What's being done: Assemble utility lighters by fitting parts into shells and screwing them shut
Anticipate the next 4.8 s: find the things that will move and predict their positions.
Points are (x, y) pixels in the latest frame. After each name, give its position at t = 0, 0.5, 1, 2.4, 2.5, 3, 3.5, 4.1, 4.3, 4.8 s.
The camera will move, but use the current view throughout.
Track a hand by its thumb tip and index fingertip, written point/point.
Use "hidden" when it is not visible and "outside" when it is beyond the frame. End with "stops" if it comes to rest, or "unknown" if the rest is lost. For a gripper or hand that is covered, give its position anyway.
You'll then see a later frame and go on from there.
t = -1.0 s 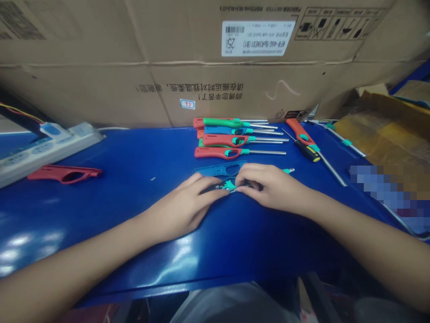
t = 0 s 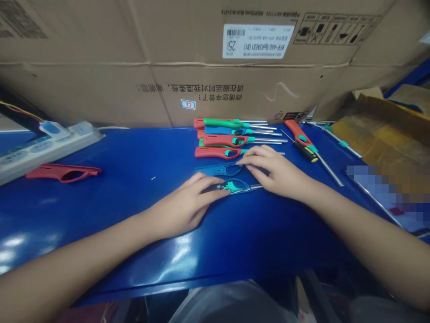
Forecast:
blue utility lighter body with metal nozzle: (231, 188) (232, 190) (232, 190) (227, 189) (227, 189) (228, 186) (223, 198) (223, 186) (223, 185) (217, 171)
blue lighter shell half: (220, 170) (226, 164) (224, 180) (222, 185) (222, 187) (222, 183) (216, 196) (216, 186) (218, 184) (210, 173)
left hand: (211, 199)/(233, 194) (207, 188)/(226, 174) (208, 197)/(215, 178) (210, 194)/(217, 182) (211, 194)/(217, 184) (214, 195)/(216, 175) (216, 211)/(208, 209) (207, 198)/(211, 188) (207, 196)/(213, 184) (199, 184)/(204, 174)
right hand: (247, 169)/(237, 169) (245, 170)/(247, 169) (240, 169)/(240, 169) (239, 192)/(230, 185) (239, 193)/(232, 187) (240, 182)/(239, 183) (230, 204)/(221, 197) (239, 185)/(233, 179) (235, 187)/(230, 174) (262, 162)/(263, 160)

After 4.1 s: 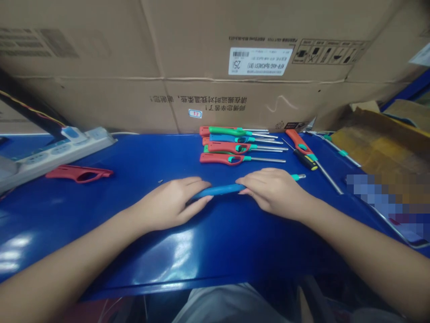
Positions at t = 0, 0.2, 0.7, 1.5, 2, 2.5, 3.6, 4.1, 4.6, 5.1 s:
blue utility lighter body with metal nozzle: (227, 190) (227, 189) (221, 176) (226, 186) (227, 193) (226, 194) (235, 194) (232, 200) stops
blue lighter shell half: (220, 189) (222, 188) (214, 177) (220, 185) (220, 193) (220, 194) (228, 195) (226, 199) stops
black and yellow screwdriver: (303, 158) (303, 158) (303, 158) (303, 158) (303, 158) (303, 158) (304, 152) (209, 173) (185, 178) (193, 165)
tiny silver screw: (161, 181) (161, 181) (161, 181) (161, 181) (161, 181) (161, 181) (161, 181) (161, 181) (160, 183) (165, 169)
left hand: (212, 201)/(215, 192) (212, 199)/(217, 188) (204, 187)/(208, 178) (209, 195)/(215, 184) (213, 203)/(216, 198) (212, 205)/(215, 198) (207, 205)/(216, 191) (218, 213)/(225, 195) (218, 215)/(224, 202) (219, 215)/(227, 197)
right hand: (242, 189)/(236, 184) (238, 191)/(233, 179) (264, 169)/(265, 166) (244, 190)/(242, 187) (244, 190)/(247, 192) (245, 191)/(247, 194) (299, 157)/(306, 156) (217, 175)/(218, 176) (189, 176)/(194, 179) (200, 160)/(204, 164)

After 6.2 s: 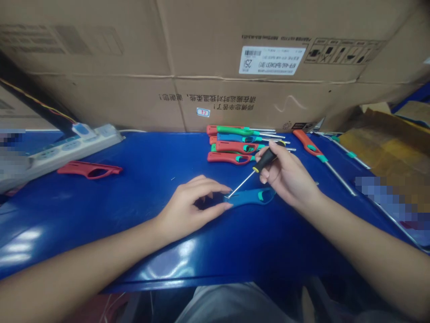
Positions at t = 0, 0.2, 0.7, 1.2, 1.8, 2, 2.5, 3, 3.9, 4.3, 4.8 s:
black and yellow screwdriver: (261, 163) (261, 165) (263, 165) (265, 169) (268, 166) (269, 165) (266, 166) (269, 166) (263, 174) stops
left hand: (230, 206)/(232, 194) (229, 205)/(232, 201) (227, 204)/(231, 203) (229, 202)/(229, 203) (232, 205)/(231, 203) (235, 212)/(235, 193) (231, 207)/(234, 196) (229, 201)/(232, 199) (229, 212)/(235, 196) stops
right hand: (266, 138)/(261, 154) (265, 138)/(260, 156) (270, 138)/(262, 157) (273, 152)/(264, 152) (255, 175)/(270, 134) (256, 175)/(274, 135) (254, 178)/(272, 140) (258, 177)/(277, 138) (254, 189)/(261, 147) stops

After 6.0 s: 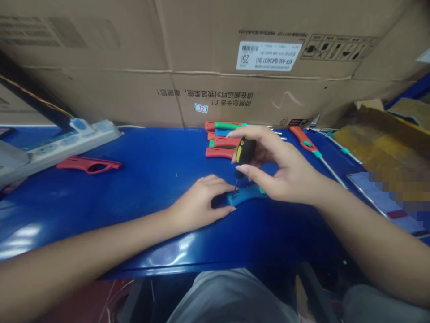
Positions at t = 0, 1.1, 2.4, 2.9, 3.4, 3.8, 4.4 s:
blue utility lighter body with metal nozzle: (249, 193) (260, 188) stops
blue lighter shell half: (243, 195) (254, 189) stops
black and yellow screwdriver: (243, 159) (264, 159) (262, 157) (267, 160) (266, 158) (267, 161) (271, 165)
left hand: (234, 208)/(239, 191) (245, 203)/(244, 195) stops
right hand: (240, 172)/(229, 137) (260, 160)/(251, 135) (266, 155)/(252, 120) (253, 169)/(247, 144) (259, 160)/(253, 138) (268, 157)/(253, 140) (265, 162)/(252, 144)

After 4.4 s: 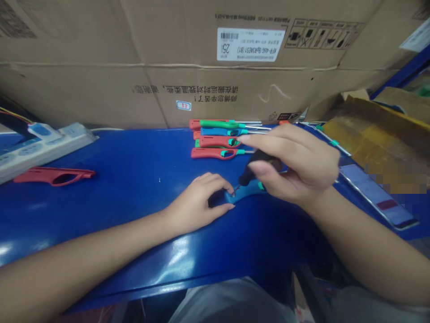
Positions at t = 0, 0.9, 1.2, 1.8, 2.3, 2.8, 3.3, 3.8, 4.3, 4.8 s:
black and yellow screwdriver: (253, 167) (250, 162) (247, 161) (247, 161) (248, 166) (237, 160) (252, 166) (242, 162) (246, 168) (246, 164)
right hand: (246, 165)/(232, 143) (241, 162)/(231, 147) (242, 163)/(226, 144) (256, 154)/(227, 134) (236, 174)/(230, 157) (248, 160)/(223, 135) (238, 177)/(226, 155) (254, 152)/(224, 140) (241, 172)/(224, 154) (250, 163)/(225, 145)

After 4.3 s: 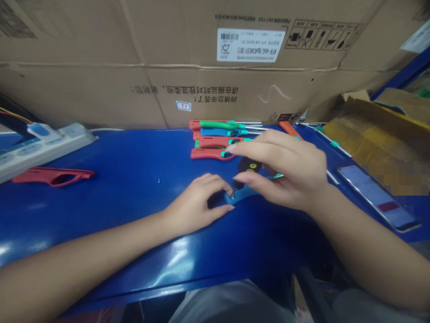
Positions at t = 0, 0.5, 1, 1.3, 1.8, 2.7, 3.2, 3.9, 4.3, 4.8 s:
black and yellow screwdriver: (245, 170) (245, 165) (248, 169) (248, 169) (241, 168) (247, 169) (241, 167) (251, 160) (251, 171) (316, 100)
left hand: (233, 207)/(233, 197) (233, 206)/(232, 198) (233, 207)/(232, 197) (233, 207)/(233, 197) (233, 206)/(233, 198) (233, 207)/(233, 196) (233, 205)/(233, 196) (234, 205)/(232, 197) (232, 206)/(233, 195) (221, 202)/(229, 183)
right hand: (240, 174)/(223, 155) (249, 164)/(224, 146) (240, 174)/(225, 152) (236, 174)/(227, 155) (248, 167)/(218, 148) (231, 182)/(226, 164) (240, 171)/(215, 152) (240, 170)/(224, 143) (229, 184)/(225, 162) (301, 107)/(300, 93)

